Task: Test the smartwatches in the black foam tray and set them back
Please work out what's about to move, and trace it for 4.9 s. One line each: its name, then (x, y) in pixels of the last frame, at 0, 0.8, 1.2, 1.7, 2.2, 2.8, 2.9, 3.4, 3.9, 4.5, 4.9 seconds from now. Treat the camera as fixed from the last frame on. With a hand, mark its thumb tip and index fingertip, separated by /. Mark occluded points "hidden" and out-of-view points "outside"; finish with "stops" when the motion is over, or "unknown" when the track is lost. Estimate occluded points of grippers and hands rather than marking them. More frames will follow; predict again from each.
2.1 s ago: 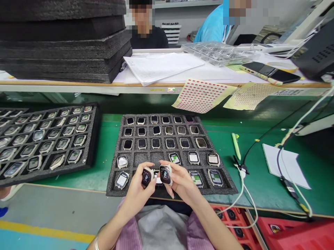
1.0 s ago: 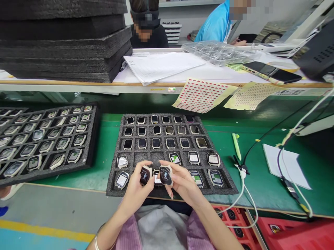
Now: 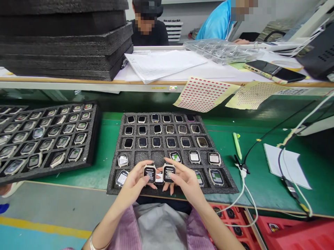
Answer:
silver smartwatch: (150, 174) (148, 172) (145, 168) (143, 157) (135, 180) (133, 178) stops
silver smartwatch: (169, 174) (156, 157) (153, 179) stops
silver smartwatch: (202, 142) (202, 142) (202, 142) (203, 142) (212, 163) (213, 145) (205, 139) (173, 132) (173, 133) (172, 136) (172, 136)
silver smartwatch: (128, 142) (128, 142) (128, 142) (128, 142) (128, 142) (124, 156) (125, 155) (148, 133) (149, 138) stops
black foam tray of smartwatches: (165, 151) (165, 151) (165, 151) (165, 151) (163, 171) stops
left hand: (150, 174)/(153, 162) (153, 170)/(153, 161) (150, 167)/(150, 158) (147, 164)/(148, 151) (138, 191)/(142, 172) (132, 155)/(128, 156) (133, 152)/(130, 153) (150, 126)/(152, 124) (154, 142)/(156, 130) (152, 143)/(155, 133) (152, 144)/(155, 134)
right hand: (168, 173)/(164, 157) (158, 164)/(152, 149) (190, 133)/(192, 136) (201, 138)/(202, 138) (204, 161)/(204, 159) (207, 140)/(207, 140) (201, 137)/(197, 133) (175, 136)/(168, 125) (176, 139)/(166, 130) (174, 142)/(164, 133) (174, 142)/(164, 134)

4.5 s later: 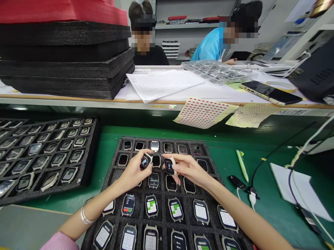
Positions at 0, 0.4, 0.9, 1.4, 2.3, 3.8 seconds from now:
silver smartwatch: (146, 162) (145, 162) (146, 163) (147, 160) (153, 165) (147, 166)
left hand: (150, 164)/(153, 153) (150, 165)/(153, 155) (151, 165)/(154, 153) (155, 166)/(153, 149) (155, 167)/(159, 157) (151, 169)/(155, 161)
right hand: (173, 166)/(162, 154) (173, 165)/(163, 155) (173, 165)/(164, 153) (176, 164)/(165, 151) (174, 165)/(166, 152) (173, 173)/(165, 160)

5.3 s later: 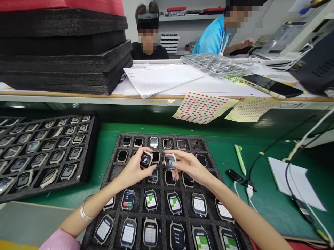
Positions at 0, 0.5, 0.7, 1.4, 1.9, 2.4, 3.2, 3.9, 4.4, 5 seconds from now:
silver smartwatch: (170, 162) (172, 162) (172, 163) (197, 173) hidden hidden hidden hidden hidden hidden
silver smartwatch: (146, 160) (152, 161) (151, 162) (150, 161) (147, 163) (147, 167) (146, 166) (145, 168) (144, 167) (142, 165)
silver smartwatch: (188, 179) (188, 179) (188, 179) (188, 179) (190, 181) (188, 166) (169, 164) (169, 167) stops
left hand: (153, 165)/(153, 152) (153, 164)/(157, 153) (153, 164)/(157, 153) (154, 165)/(155, 153) (154, 168)/(154, 156) (153, 171)/(155, 156) (152, 170)/(154, 156) (150, 171)/(154, 162) (149, 170)/(152, 161) (148, 167)/(150, 157)
right hand: (173, 163)/(165, 151) (172, 163)/(165, 149) (172, 163)/(165, 150) (196, 180)/(190, 164) (188, 181)/(186, 178) (184, 157)/(183, 159) (173, 162)/(163, 152) (172, 167)/(162, 155) (171, 168)/(162, 156) (172, 166)/(163, 154)

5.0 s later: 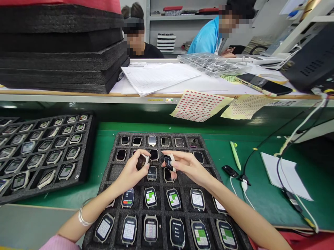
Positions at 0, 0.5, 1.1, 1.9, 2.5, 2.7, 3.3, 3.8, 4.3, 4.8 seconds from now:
silver smartwatch: (141, 162) (146, 160) (150, 162) (148, 162) (145, 167) (145, 170) (144, 164) (144, 168) stops
silver smartwatch: (169, 162) (168, 160) (169, 160) (180, 169) hidden hidden hidden hidden hidden hidden
silver smartwatch: (169, 176) (169, 176) (169, 176) (169, 176) (168, 172) (167, 171) (165, 160) (164, 163) (164, 166) (164, 167)
left hand: (148, 164)/(150, 155) (152, 166)/(151, 147) (150, 165)/(153, 153) (152, 165)/(152, 153) (152, 170)/(151, 156) (151, 172)/(153, 160) (151, 167)/(149, 152) (151, 170)/(151, 154) (148, 170)/(150, 162) (148, 169)/(150, 163)
right hand: (171, 162)/(162, 151) (172, 158)/(162, 150) (171, 160)/(164, 145) (180, 178)/(173, 162) (164, 177)/(164, 172) (164, 172)/(162, 171) (166, 161)/(159, 146) (168, 163)/(158, 150) (167, 166)/(157, 154) (166, 167)/(155, 155)

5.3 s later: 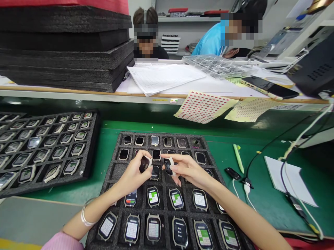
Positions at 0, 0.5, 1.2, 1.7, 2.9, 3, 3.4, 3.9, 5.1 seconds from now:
left hand: (151, 166)/(151, 158) (153, 164)/(153, 153) (150, 164)/(153, 151) (156, 163)/(155, 153) (152, 166)/(156, 155) (152, 165)/(156, 154) (151, 165)/(154, 155) (149, 162)/(152, 152) (150, 163)/(155, 150)
right hand: (170, 166)/(160, 154) (170, 165)/(160, 152) (170, 161)/(163, 149) (171, 160)/(164, 148) (169, 166)/(161, 156) (170, 166)/(161, 155) (170, 166)/(160, 155) (170, 165)/(162, 155) (171, 160)/(165, 152)

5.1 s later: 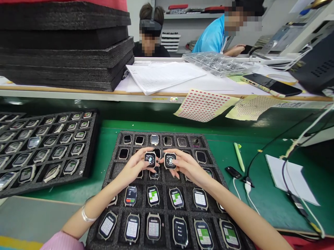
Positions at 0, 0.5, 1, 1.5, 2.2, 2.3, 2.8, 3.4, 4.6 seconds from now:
silver smartwatch: (150, 160) (151, 161) (149, 159) (149, 161) (135, 163) (135, 162) (120, 170) (117, 169) (117, 169)
silver smartwatch: (170, 160) (171, 161) (169, 168) hidden hidden hidden hidden (170, 178) (170, 178)
silver smartwatch: (154, 173) (154, 173) (154, 173) (155, 173) (156, 171) (157, 172) (158, 172) (164, 168) (167, 164)
silver smartwatch: hidden hidden hidden hidden hidden hidden (137, 170) (140, 166) (146, 163)
left hand: (150, 162)/(155, 149) (151, 163)/(156, 150) (151, 160)/(155, 147) (154, 160)/(155, 151) (139, 162)/(142, 150) (140, 160)/(142, 150) (130, 173)/(128, 163) (144, 169)/(142, 167) (151, 166)/(154, 160)
right hand: (171, 159)/(165, 151) (170, 161)/(164, 148) (169, 177)/(162, 160) (159, 180)/(154, 170) (154, 169)/(156, 167) (154, 169)/(156, 167) (162, 172)/(153, 160) (170, 166)/(159, 153) (169, 163)/(161, 151)

